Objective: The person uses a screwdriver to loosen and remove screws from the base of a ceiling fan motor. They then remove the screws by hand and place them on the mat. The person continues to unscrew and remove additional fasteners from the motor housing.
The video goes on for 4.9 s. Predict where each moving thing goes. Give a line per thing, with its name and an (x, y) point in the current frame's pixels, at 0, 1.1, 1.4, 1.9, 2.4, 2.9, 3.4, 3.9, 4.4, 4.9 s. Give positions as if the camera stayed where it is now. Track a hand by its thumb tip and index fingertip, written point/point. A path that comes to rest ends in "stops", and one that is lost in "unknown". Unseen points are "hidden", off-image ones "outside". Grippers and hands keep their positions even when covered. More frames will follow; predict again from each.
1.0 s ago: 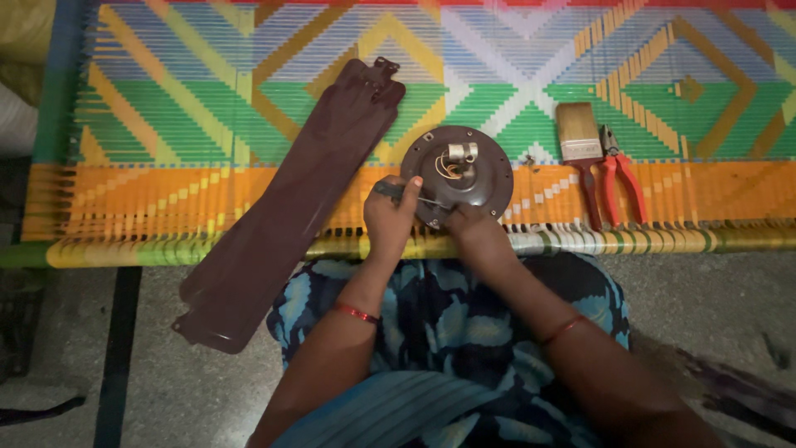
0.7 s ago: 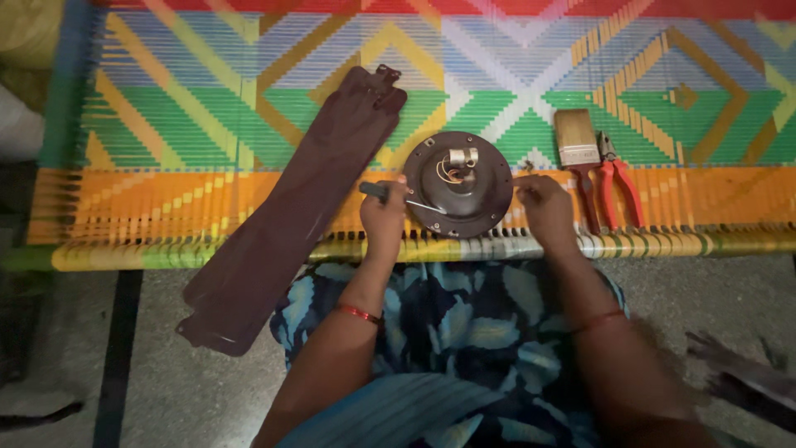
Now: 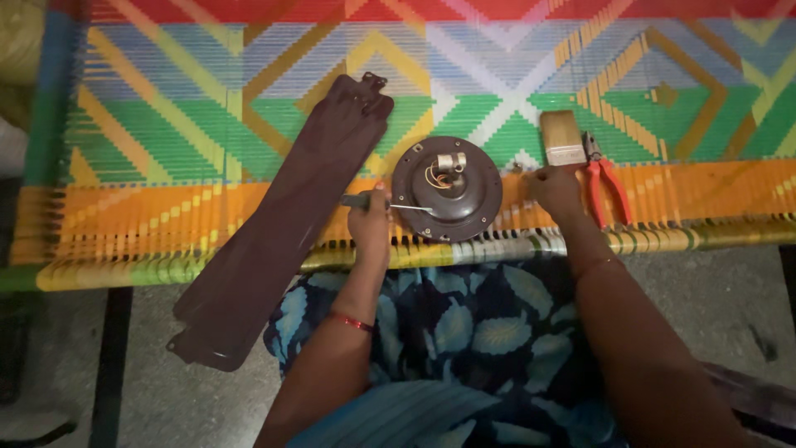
dark-handled screwdriver: (376, 203) (374, 203) (375, 202) (378, 203) (376, 203) (379, 201) (412, 207) (432, 211) (472, 196) (455, 209)
left hand: (379, 185)/(388, 197) (380, 185)/(389, 197) (382, 186)/(390, 197) (385, 185)/(392, 198) (384, 186)/(391, 198) (389, 184)/(393, 196) (429, 200)/(426, 190) (445, 219)/(447, 186) (394, 196)/(389, 188) (395, 205)/(391, 188)
right hand: (530, 182)/(535, 181) (535, 179)/(537, 175) (531, 172)/(528, 172) (522, 171)/(526, 174) (522, 170)/(523, 170) (553, 161)/(556, 155) (434, 226)/(431, 189) (445, 224)/(431, 183) (467, 202)/(484, 166) (445, 221)/(452, 188)

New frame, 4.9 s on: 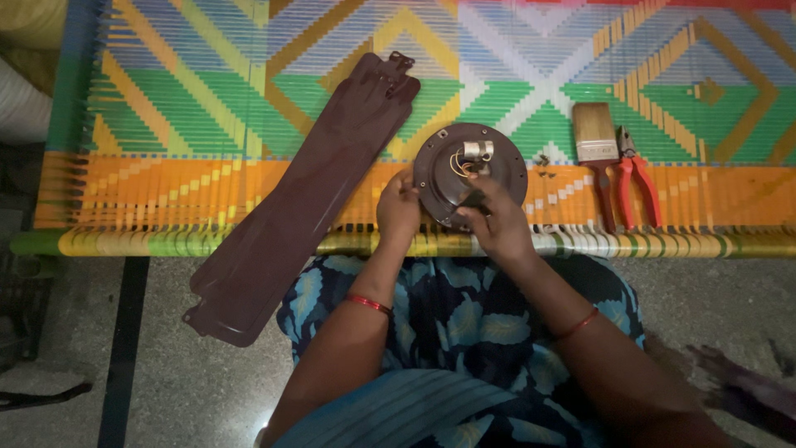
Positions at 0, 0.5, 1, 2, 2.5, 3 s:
right hand: (463, 211)/(473, 178) (465, 210)/(474, 179) (465, 207)/(473, 189) (464, 213)/(452, 200) (463, 214)/(460, 194) (464, 216)/(470, 205)

